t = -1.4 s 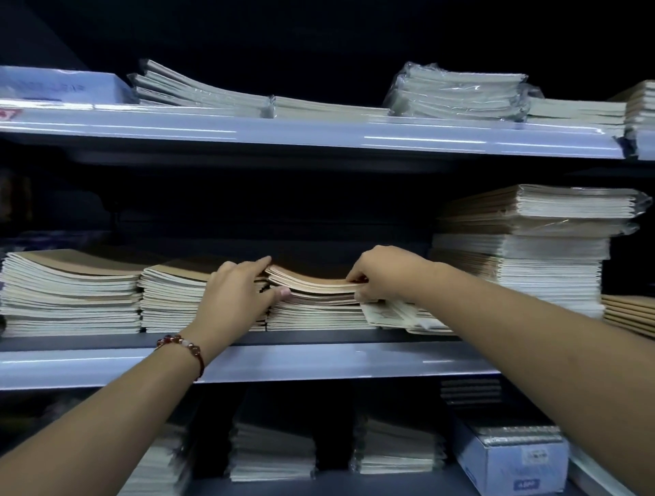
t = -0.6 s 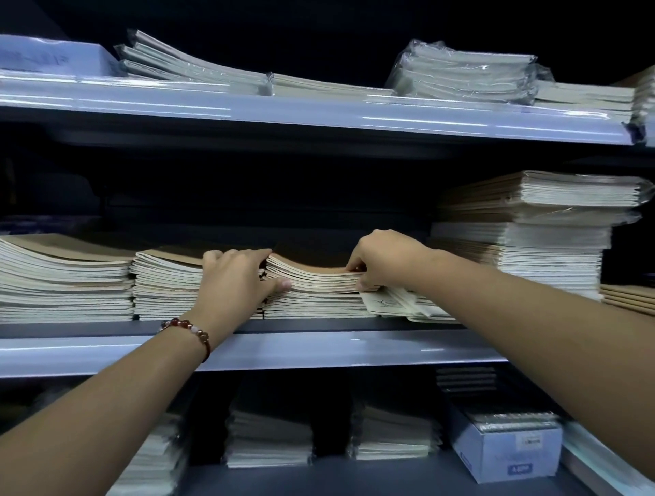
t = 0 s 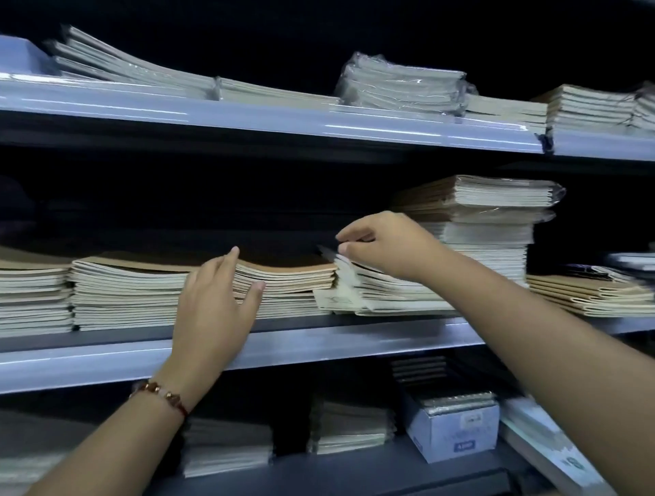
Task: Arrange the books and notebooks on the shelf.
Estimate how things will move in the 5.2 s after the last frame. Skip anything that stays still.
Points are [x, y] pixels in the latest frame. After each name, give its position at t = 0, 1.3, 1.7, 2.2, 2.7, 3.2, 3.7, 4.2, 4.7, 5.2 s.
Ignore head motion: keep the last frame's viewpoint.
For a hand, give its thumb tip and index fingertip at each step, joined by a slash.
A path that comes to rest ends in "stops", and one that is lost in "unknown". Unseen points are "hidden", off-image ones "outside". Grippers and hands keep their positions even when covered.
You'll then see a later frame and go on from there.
stack of pale grey-cover notebooks: [387, 289] [394, 284] [394, 286] [396, 285] [385, 283] [377, 283] stops
left hand: [261, 281]/[233, 248] [405, 299]/[356, 261] [397, 300]/[351, 258] [387, 310]/[356, 260] [380, 298]/[356, 262] [368, 292]/[350, 256] [368, 291]/[345, 245] [361, 297]/[350, 248] [356, 290]/[349, 250] [353, 290]/[346, 248]
right hand: [339, 246]/[335, 239] [431, 276]/[441, 270] [436, 278]/[444, 269] [414, 314]/[445, 264] [404, 305]/[405, 264] [391, 312]/[392, 261] [394, 293]/[391, 262] [400, 291]/[393, 263] [406, 288]/[392, 263] [399, 290]/[395, 268]

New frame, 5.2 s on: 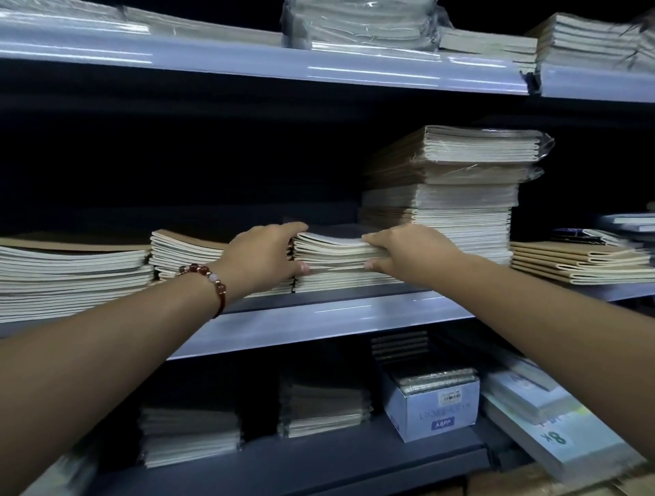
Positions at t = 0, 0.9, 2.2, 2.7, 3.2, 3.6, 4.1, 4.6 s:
stack of pale grey-cover notebooks: [338, 260] [341, 261] [360, 255] [362, 255] [363, 254] [347, 245] stops
left hand: [311, 264]/[305, 218] [311, 245]/[307, 222] [286, 270]/[277, 233] [284, 271]/[279, 233] [281, 252]/[275, 236] [257, 260]/[245, 223] [226, 255]/[199, 226] [349, 194]/[332, 172]
right hand: [364, 263]/[362, 238] [369, 246]/[365, 236] [285, 269]/[304, 213] [289, 262]/[297, 225] [290, 246]/[294, 219] [292, 253]/[294, 227] [293, 261]/[300, 213] [411, 179]/[409, 172]

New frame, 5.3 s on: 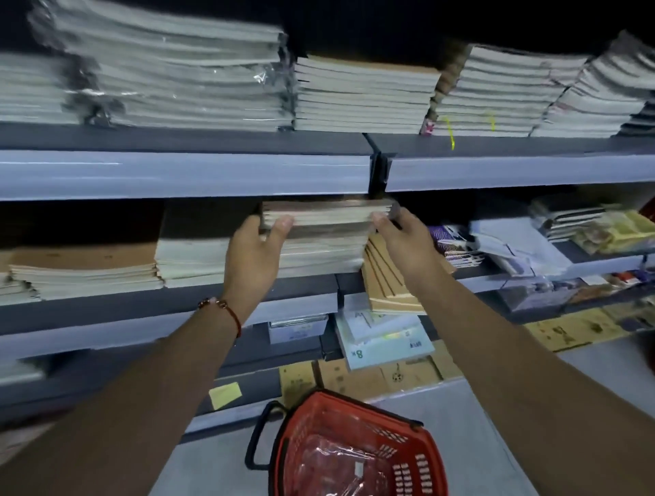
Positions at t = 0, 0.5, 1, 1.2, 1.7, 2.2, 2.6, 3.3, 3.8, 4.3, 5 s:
stack of small kraft-cover notebooks: [389, 281] [389, 281] [389, 281] [409, 270] [409, 271] [405, 273] [400, 263] [408, 279] stops
left hand: [288, 217]/[278, 240] [290, 223]/[266, 225] [393, 318]/[381, 272] [416, 309]/[393, 262] [439, 316]/[420, 269] [423, 318]/[402, 282] [400, 297]/[395, 265] [393, 287]/[392, 268] [383, 275]/[383, 260] [387, 284]/[381, 259] [380, 266]/[375, 246]
right hand: [375, 215]/[376, 224] [376, 215]/[379, 223] [433, 316]/[435, 272] [440, 309]/[443, 264] [438, 311]/[436, 265] [432, 312]/[429, 276] [427, 287]/[419, 258] [425, 281]/[418, 263] [418, 271]/[413, 258] [413, 280]/[416, 261] [409, 266]/[413, 254]

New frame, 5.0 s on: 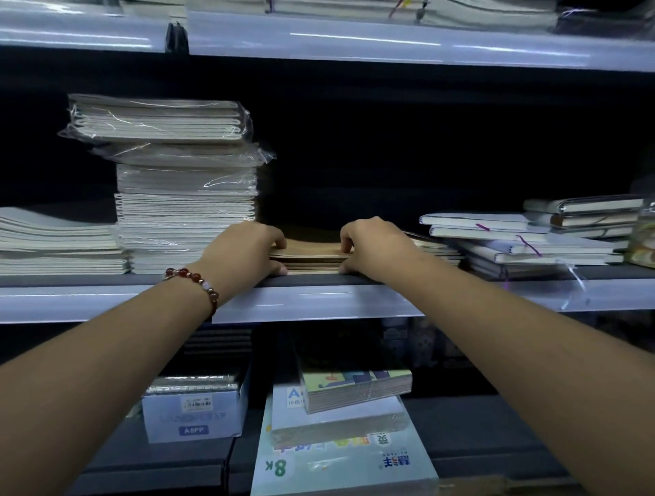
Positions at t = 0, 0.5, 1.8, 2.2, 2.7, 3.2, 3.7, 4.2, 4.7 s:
stack of small kraft-cover notebooks: [310, 255] [312, 256] [289, 255] stops
stack of purple patterned notebooks: [435, 248] [435, 248] [408, 251] [409, 253] [401, 253] [398, 254] [396, 251] [393, 251] [406, 248]
left hand: [291, 266]/[285, 239] [294, 244]/[282, 245] [414, 266]/[385, 228] [401, 265]/[378, 230] [401, 270]/[377, 237] [394, 272]/[383, 231] [394, 265]/[377, 230] [390, 245]/[376, 234] [401, 239]/[388, 207]
right hand: [338, 268]/[344, 253] [348, 253]/[344, 256] [424, 262]/[442, 251] [433, 264]/[437, 250] [425, 259]/[435, 253] [433, 266]/[429, 255] [436, 264]/[431, 258] [424, 248]/[431, 252] [450, 255]/[454, 257]

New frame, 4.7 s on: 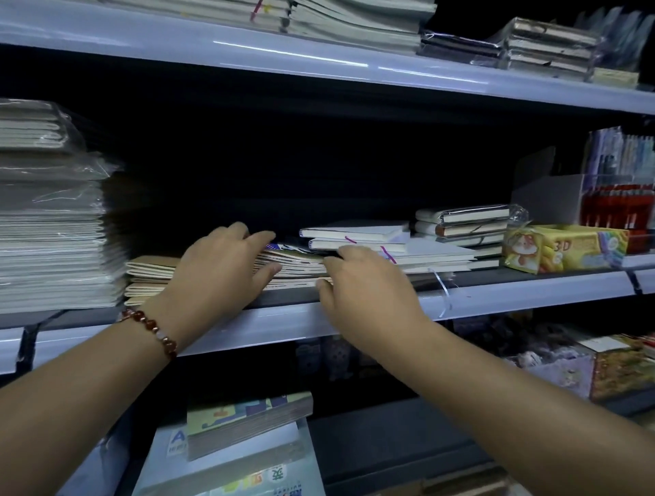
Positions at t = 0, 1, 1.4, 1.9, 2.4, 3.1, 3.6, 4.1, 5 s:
stack of lavender journals with ribbons: [394, 251] [393, 252] [405, 252] [402, 241] [424, 254] [421, 256] [407, 255] [401, 252] [401, 252]
left hand: [282, 257]/[272, 222] [355, 252]/[344, 223] [379, 241]/[369, 225] [430, 264]/[360, 206] [424, 267]/[368, 223] [408, 289]/[368, 220] [386, 283]/[371, 221] [384, 257]/[358, 223] [381, 275]/[364, 240]
right hand: [325, 273]/[334, 274] [450, 268]/[440, 237] [454, 270]/[445, 258] [438, 279]/[454, 240] [472, 242]/[447, 221] [448, 278]/[437, 228] [435, 277]/[428, 230] [427, 255]/[424, 228] [422, 267]/[424, 237]

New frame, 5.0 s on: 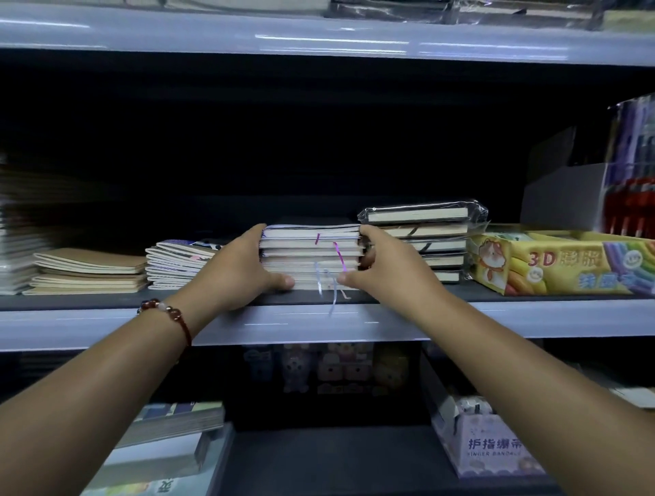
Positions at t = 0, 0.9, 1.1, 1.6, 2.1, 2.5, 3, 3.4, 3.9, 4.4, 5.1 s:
left hand: [294, 281]/[281, 240] [277, 225]/[287, 237] [273, 218]/[258, 219] [289, 238]/[266, 217] [284, 236]/[283, 229] [285, 238]/[277, 229] [278, 241]/[280, 228] [287, 239]/[274, 220] [352, 217]/[333, 189] [388, 217]/[378, 210] [366, 267]/[358, 211]
right hand: [338, 274]/[350, 239] [330, 259]/[343, 239] [328, 258]/[342, 242] [337, 252]/[351, 236] [354, 242]/[358, 253] [354, 238]/[353, 219] [333, 247]/[332, 223] [338, 238]/[338, 219] [457, 182]/[466, 160] [453, 209]/[450, 200] [430, 232]/[448, 187]

